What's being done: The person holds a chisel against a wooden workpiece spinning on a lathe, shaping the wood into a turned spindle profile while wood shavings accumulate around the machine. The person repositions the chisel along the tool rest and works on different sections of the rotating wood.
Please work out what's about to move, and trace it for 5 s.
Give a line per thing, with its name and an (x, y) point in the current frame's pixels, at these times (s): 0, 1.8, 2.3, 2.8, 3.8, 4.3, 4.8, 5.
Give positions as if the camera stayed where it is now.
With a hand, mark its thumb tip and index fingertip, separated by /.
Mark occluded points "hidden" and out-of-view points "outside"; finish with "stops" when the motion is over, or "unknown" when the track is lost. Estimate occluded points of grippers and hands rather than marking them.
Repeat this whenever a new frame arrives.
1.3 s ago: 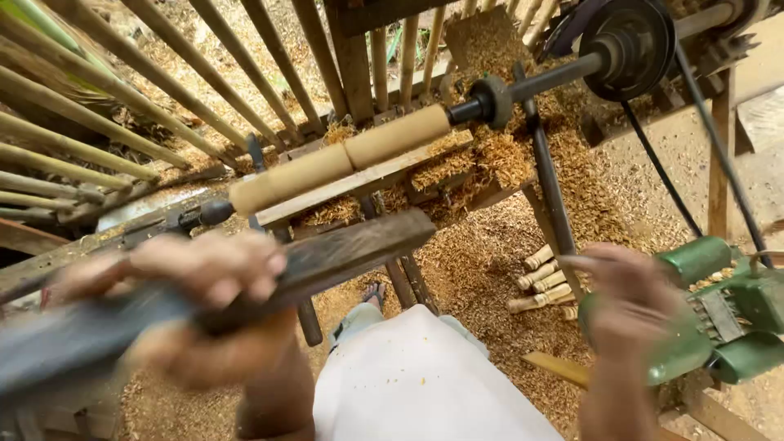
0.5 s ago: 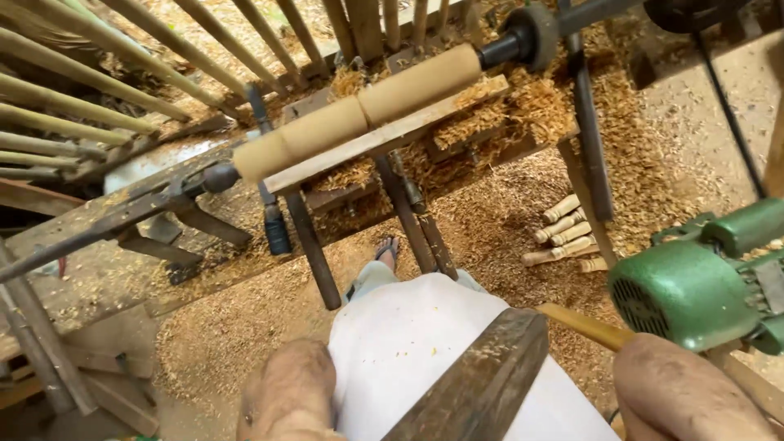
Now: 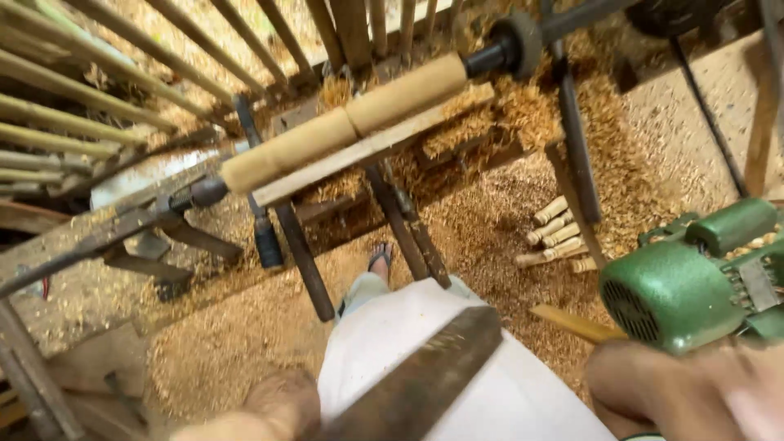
long chisel with dark wooden handle: (398, 392) (486, 346) (461, 197) (482, 217) (478, 207) stops
left hand: outside/(9, 421) (304, 370)/(338, 389) (441, 145)/(466, 160) (462, 97)/(464, 112) (440, 77)/(471, 85) (441, 74)/(471, 85) stops

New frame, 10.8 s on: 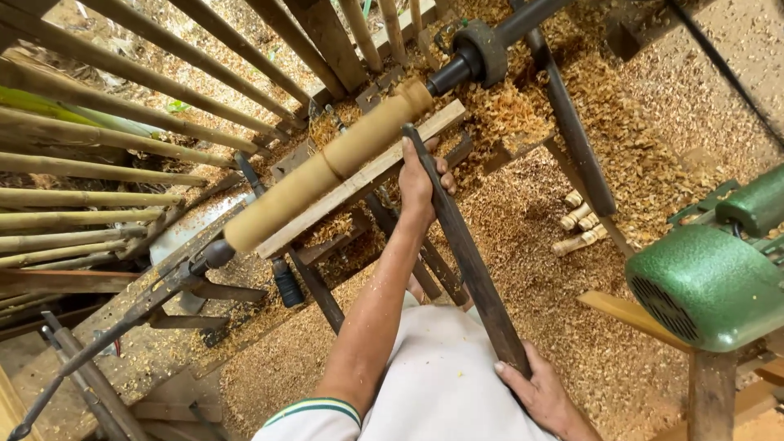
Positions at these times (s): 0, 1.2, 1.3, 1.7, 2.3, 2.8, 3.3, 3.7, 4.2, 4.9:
left hand: (405, 144)/(438, 145) (403, 143)/(439, 148) (403, 142)/(440, 148) (400, 147)/(434, 145) (397, 146)/(432, 148) (395, 147)/(432, 152) (392, 154)/(427, 154) (393, 150)/(433, 154) (393, 155)/(429, 155) (390, 159)/(425, 156)

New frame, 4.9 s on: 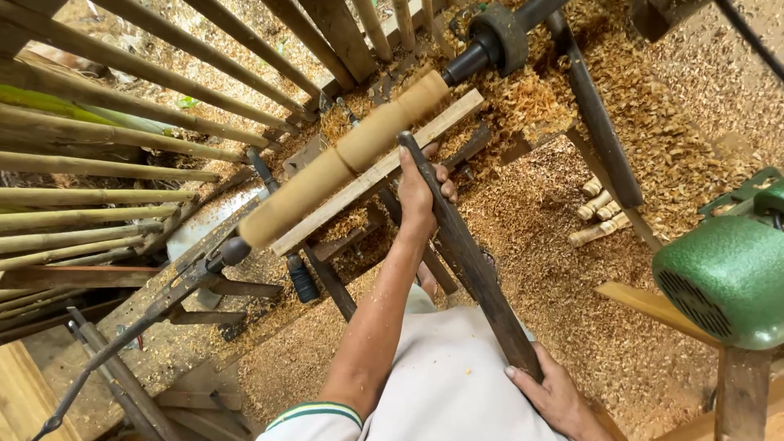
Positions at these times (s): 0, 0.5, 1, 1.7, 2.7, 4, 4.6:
long chisel with dark wooden handle: (472, 257) (469, 255) (470, 259) (466, 263) (465, 265) (464, 271) (458, 265)
right hand: (511, 372)/(514, 351) (504, 364)/(506, 344) (509, 370)/(513, 345) (506, 373)/(512, 354) (502, 371)/(510, 350) (503, 372)/(507, 354) (494, 371)/(501, 351)

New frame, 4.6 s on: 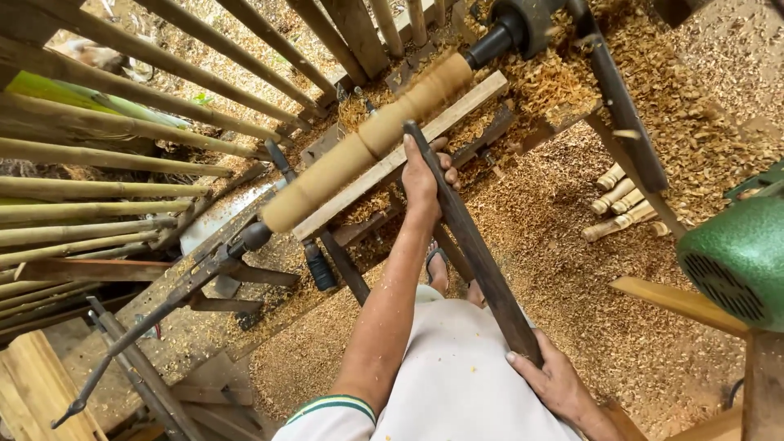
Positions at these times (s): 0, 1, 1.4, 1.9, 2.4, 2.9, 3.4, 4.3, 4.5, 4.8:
left hand: (406, 138)/(446, 142) (405, 144)/(441, 146) (403, 147)/(440, 148) (400, 153)/(437, 150) (401, 146)/(440, 149) (396, 153)/(432, 151) stops

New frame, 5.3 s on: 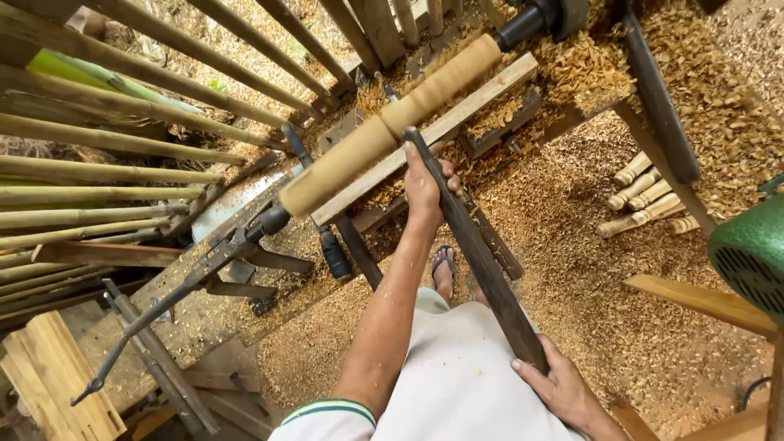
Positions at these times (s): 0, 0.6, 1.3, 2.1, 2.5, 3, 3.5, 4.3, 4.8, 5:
long chisel with dark wooden handle: (478, 252) (478, 255) (476, 246) (474, 246) (473, 250) (474, 253) (470, 250) (470, 252) (432, 312) (345, 333)
left hand: (407, 144)/(443, 143) (406, 146)/(442, 144) (408, 140)/(446, 143) (404, 137)/(445, 141) (401, 146)/(438, 146) (402, 145)/(440, 147) (399, 143)/(437, 150) (397, 146)/(436, 152) (346, 298)/(358, 288) (308, 328)/(316, 324)
right hand: (515, 361)/(522, 339) (516, 361)/(522, 338) (512, 357)/(519, 340) (513, 356)/(521, 334) (512, 358)/(520, 341) (514, 360)/(517, 339) (512, 356)/(516, 337) (517, 359)/(520, 337) (530, 337)/(529, 308) (434, 355)/(425, 320)

